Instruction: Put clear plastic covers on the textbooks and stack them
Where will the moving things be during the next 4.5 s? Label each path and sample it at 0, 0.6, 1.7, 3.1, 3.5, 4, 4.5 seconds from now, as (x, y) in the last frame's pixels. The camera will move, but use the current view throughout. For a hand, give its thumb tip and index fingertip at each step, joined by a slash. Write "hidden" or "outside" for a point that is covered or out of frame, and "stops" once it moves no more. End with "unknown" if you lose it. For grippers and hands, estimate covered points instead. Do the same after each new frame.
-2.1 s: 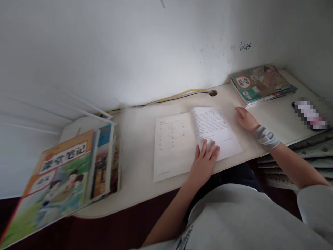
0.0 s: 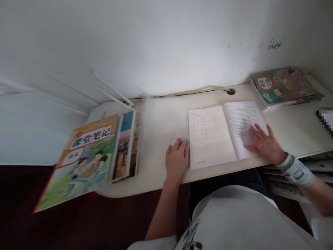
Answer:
blue physics textbook: (229, 133) (226, 138) (213, 138) (222, 133) (240, 138) (237, 135) (239, 134)
left hand: (187, 146)/(186, 141) (184, 150)/(184, 144) (184, 154)/(186, 146) (225, 118)/(225, 125) (210, 140)/(207, 127) (209, 154)/(203, 141) (209, 153)/(204, 141)
right hand: (246, 145)/(246, 130) (222, 158)/(226, 138) (215, 146)/(212, 130) (246, 116)/(222, 115) (259, 124)/(256, 114) (213, 136)/(210, 125) (213, 143)/(211, 127)

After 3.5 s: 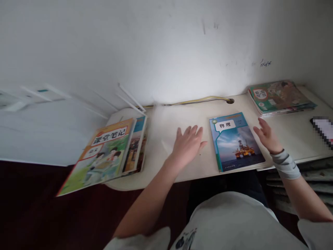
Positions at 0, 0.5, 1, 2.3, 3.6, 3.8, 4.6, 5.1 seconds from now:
blue physics textbook: (236, 142) (235, 139) (236, 139) (238, 138) (232, 138) (235, 137) (229, 141) (227, 142)
left hand: (208, 141)/(206, 130) (208, 156)/(203, 144) (208, 156)/(204, 144) (229, 163)/(220, 148) (225, 157)/(212, 141) (234, 157)/(222, 138) (193, 157)/(189, 146) (196, 158)/(192, 147)
right hand: (252, 128)/(250, 120) (212, 140)/(210, 130) (211, 146)/(210, 132) (251, 143)/(257, 132) (291, 133)/(294, 127) (242, 144)/(242, 127) (210, 146)/(210, 135) (203, 148)/(202, 136)

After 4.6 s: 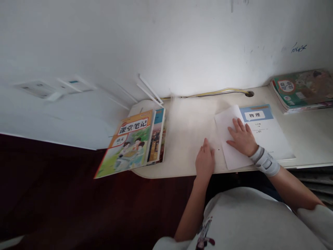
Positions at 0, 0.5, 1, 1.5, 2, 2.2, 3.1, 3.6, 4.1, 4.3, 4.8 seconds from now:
blue physics textbook: (249, 136) (247, 137) (247, 135) (247, 135) (247, 134) (248, 133) (245, 134) (243, 136) stops
left hand: (212, 150)/(207, 139) (215, 151)/(210, 140) (216, 152)/(213, 142) (214, 155)/(213, 145) (213, 157)/(213, 160) (214, 157)/(214, 160) (233, 160)/(236, 145) (229, 162)/(236, 147) (230, 162)/(235, 150) (237, 162)/(243, 150) (236, 163)/(240, 150)
right hand: (228, 140)/(228, 129) (222, 141)/(221, 129) (234, 164)/(229, 160) (234, 163)/(228, 159) (229, 165)/(224, 161) (233, 137)/(230, 125) (230, 124)/(229, 111) (227, 129)/(226, 117) (228, 127)/(227, 116) stops

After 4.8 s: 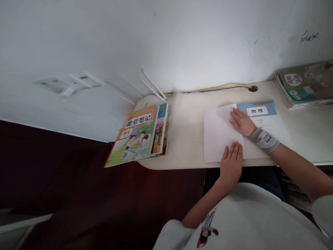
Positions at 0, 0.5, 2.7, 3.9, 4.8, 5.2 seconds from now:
blue physics textbook: (243, 131) (244, 131) (263, 127) (258, 134) (257, 142) (253, 137)
left hand: (236, 158)/(241, 146) (243, 162)/(246, 150) (259, 118)/(253, 108) (242, 113)/(235, 112) (234, 111)/(234, 113) (226, 112)/(225, 110)
right hand: (230, 120)/(229, 113) (225, 127)/(228, 114) (266, 143)/(255, 133) (291, 131)/(285, 123) (290, 122)/(289, 122) (276, 110)/(276, 109)

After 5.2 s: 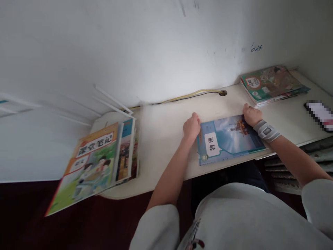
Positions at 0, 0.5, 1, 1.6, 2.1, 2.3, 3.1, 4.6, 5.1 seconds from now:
left hand: (199, 119)/(199, 118) (234, 150)/(224, 132) (228, 148)/(224, 133) (227, 136)/(221, 125) (217, 131)/(209, 122) (205, 129)/(195, 123) (197, 121)/(191, 114) (226, 127)/(224, 119) (215, 126)/(211, 118)
right hand: (245, 110)/(245, 109) (244, 110)/(247, 108) (220, 153)/(218, 136) (230, 138)/(230, 125) (237, 129)/(236, 117) (243, 122)/(246, 112) (229, 117)/(227, 114) (238, 114)/(239, 109) (235, 129)/(234, 116)

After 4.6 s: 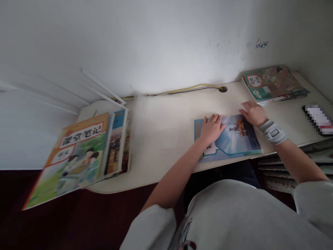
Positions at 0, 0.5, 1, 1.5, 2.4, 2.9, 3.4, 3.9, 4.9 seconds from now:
blue physics textbook: (227, 138) (225, 136) (226, 137) (228, 137) (269, 90) (277, 80) (276, 80) (274, 83) (274, 83)
clear plastic cover sheet: hidden hidden hidden hidden (182, 132) (182, 132) (182, 132) (182, 132) (155, 108)
left hand: (224, 125)/(222, 116) (213, 124)/(209, 114) (191, 126)/(191, 127) unknown
right hand: (237, 113)/(238, 108) (232, 128)/(232, 114) (236, 126)/(237, 113) (235, 125)/(236, 113) (299, 101)/(298, 98) (281, 90)/(281, 92) unknown

